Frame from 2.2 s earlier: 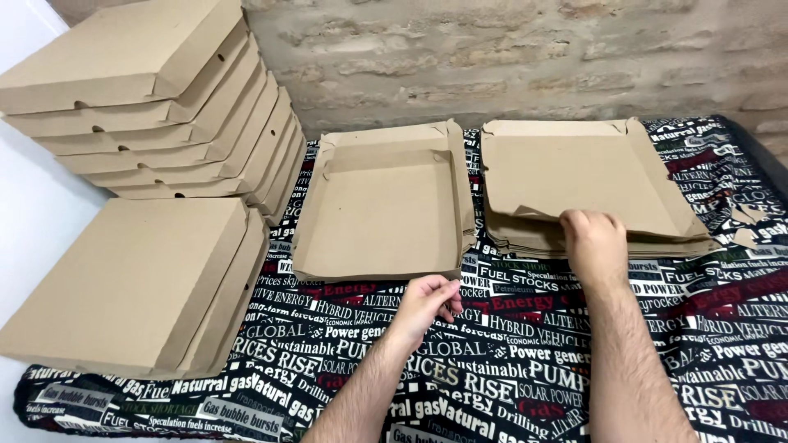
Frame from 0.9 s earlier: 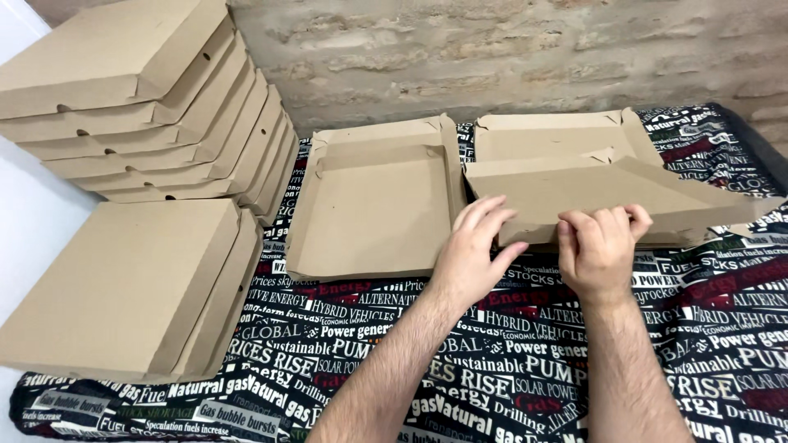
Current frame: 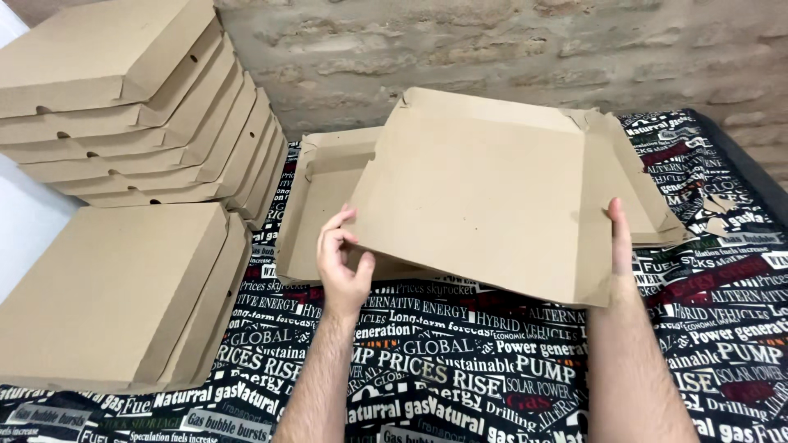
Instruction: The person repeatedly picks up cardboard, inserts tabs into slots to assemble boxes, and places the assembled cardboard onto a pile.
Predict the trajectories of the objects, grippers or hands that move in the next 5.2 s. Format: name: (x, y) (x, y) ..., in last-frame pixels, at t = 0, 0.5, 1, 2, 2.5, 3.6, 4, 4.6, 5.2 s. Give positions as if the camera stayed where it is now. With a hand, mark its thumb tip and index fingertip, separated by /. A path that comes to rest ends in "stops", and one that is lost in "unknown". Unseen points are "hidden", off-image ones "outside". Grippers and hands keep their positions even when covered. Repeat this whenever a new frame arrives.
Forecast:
cardboard pizza box lid: (486, 194) (476, 198) (499, 181) (487, 168) (466, 192) (500, 189) (502, 184) (481, 178) (472, 220)
left hand: (368, 250)/(354, 244) (375, 246)/(357, 217) (467, 280)/(453, 284) (427, 250)/(403, 243) (367, 240)/(356, 237) (463, 284)/(461, 280) (460, 273)/(458, 273) (409, 254)/(399, 242) (348, 246)/(352, 229)
right hand: (608, 197)/(561, 205) (575, 206)/(557, 218) (552, 209)/(537, 211) (550, 216)/(538, 212) (645, 204)/(584, 179) (570, 211)/(557, 207) (565, 212)/(555, 209) (542, 229)/(540, 222) (586, 221)/(576, 223)

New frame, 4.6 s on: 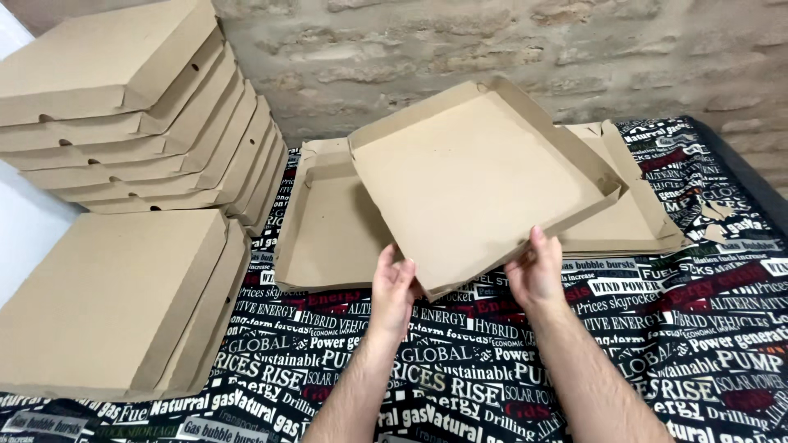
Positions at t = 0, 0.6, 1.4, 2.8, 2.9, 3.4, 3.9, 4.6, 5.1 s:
cardboard pizza box lid: (478, 185) (468, 227) (504, 180) (508, 179) (523, 175) (578, 147) (477, 106) (350, 176) (351, 209)
cardboard pizza box base: (330, 228) (330, 228) (330, 228) (330, 228) (330, 228) (348, 222) (349, 226) (342, 242) (318, 290)
left hand: (406, 260)/(396, 248) (344, 252)/(349, 235) (444, 278)/(438, 275) (435, 279)/(427, 275) (408, 275)/(402, 269) (303, 295)/(286, 274) (308, 295)/(294, 282) (310, 299)/(295, 288) (303, 297)/(270, 278)
right hand: (539, 235)/(537, 228) (582, 228)/(572, 229) (548, 228)/(543, 226) (546, 229)/(549, 220) (565, 223)/(570, 219) (615, 197)/(619, 207) (494, 147)/(505, 132) (360, 189)/(366, 170) (359, 267)/(351, 241)

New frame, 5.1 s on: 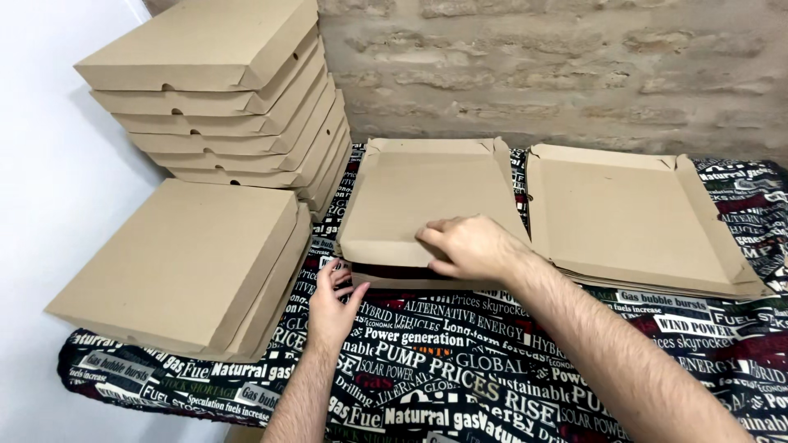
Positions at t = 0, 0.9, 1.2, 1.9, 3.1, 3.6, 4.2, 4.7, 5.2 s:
cardboard pizza box lid: (428, 209) (439, 223) (437, 223) (432, 227) outside (159, 19) (188, 16) stops
left hand: (364, 287)/(335, 265) (364, 293)/(350, 258) (363, 295)/(353, 261) (350, 272)/(344, 268) (116, 37)/(109, 52) (106, 43)/(83, 70) (213, 59)/(191, 53) (461, 268)/(458, 248) (461, 270)/(450, 257)
right hand: (429, 266)/(422, 240) (529, 288)/(529, 270) (521, 280)/(523, 269) (509, 273)/(514, 284) (491, 278)/(481, 303) unknown

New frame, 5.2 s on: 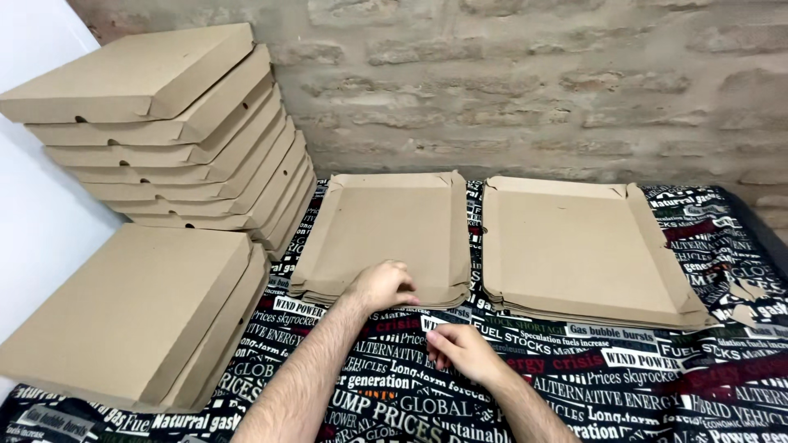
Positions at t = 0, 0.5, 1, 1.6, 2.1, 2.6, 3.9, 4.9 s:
cardboard pizza box base: (388, 234) (386, 236) (389, 235) (457, 279) (529, 255) (531, 271) (504, 290) (539, 255)
left hand: (420, 306)/(412, 293) (412, 307)/(408, 299) (407, 277)/(413, 269) (459, 373)/(440, 342) (474, 338)/(465, 333) (475, 337)/(471, 333) (406, 310)/(401, 309) (480, 336)/(476, 333)
right hand: (427, 335)/(428, 354) (427, 335)/(427, 353) (445, 327)/(441, 342) (527, 291)/(532, 303) (568, 298)/(572, 301) (571, 298)/(576, 300) (612, 292)/(586, 301) (565, 302)/(567, 298)

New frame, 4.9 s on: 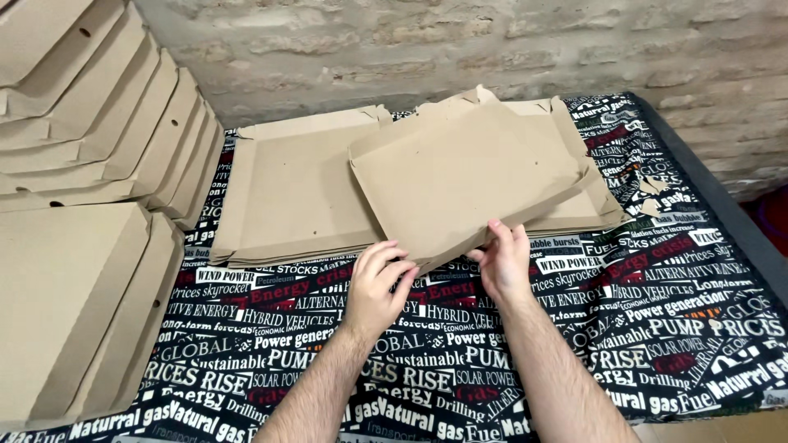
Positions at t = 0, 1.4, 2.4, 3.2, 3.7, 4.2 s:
cardboard pizza box base: (468, 178) (469, 196) (480, 183) (475, 180) (453, 222) (475, 185)
left hand: (416, 268)/(413, 266) (394, 266)/(381, 236) (409, 265)/(406, 263) (415, 269)/(409, 263) (339, 258)/(337, 259) (421, 286)/(407, 251)
right hand: (496, 221)/(498, 217) (519, 215)/(506, 208) (499, 230)/(499, 222) (499, 231)/(502, 223) (568, 208)/(535, 215) (525, 215)/(514, 209)

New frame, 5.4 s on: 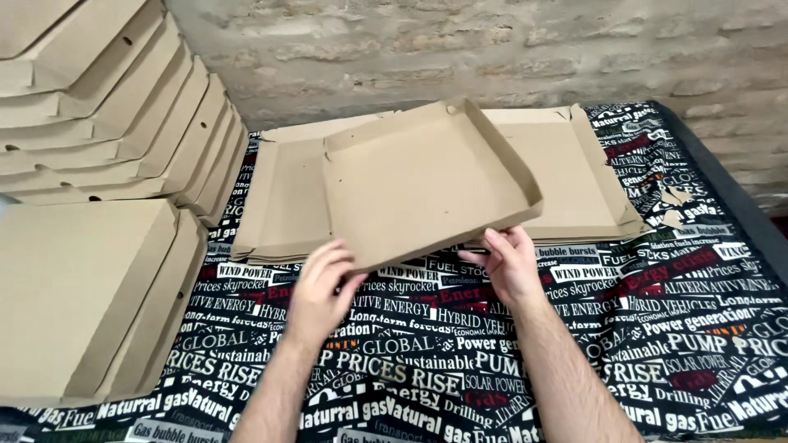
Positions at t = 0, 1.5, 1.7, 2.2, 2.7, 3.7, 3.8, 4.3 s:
cardboard pizza box base: (425, 185) (315, 198) stops
cardboard pizza box lid: (560, 172) (537, 173) (532, 200) (538, 203) (541, 203) (497, 220) (482, 219) (530, 169)
left hand: (366, 274)/(358, 268) (401, 272)/(400, 247) (432, 255)/(427, 233) (454, 246)/(453, 237) (455, 248)/(457, 229) (363, 257)/(363, 258) (357, 258)/(359, 260) (455, 288)/(446, 247)
right hand: (486, 230)/(488, 215) (549, 202)/(555, 202) (546, 233)/(549, 234) (543, 239)/(547, 242) (531, 245)/(537, 245) (607, 202)/(568, 206) (590, 201)/(569, 204) (551, 233)/(561, 224)

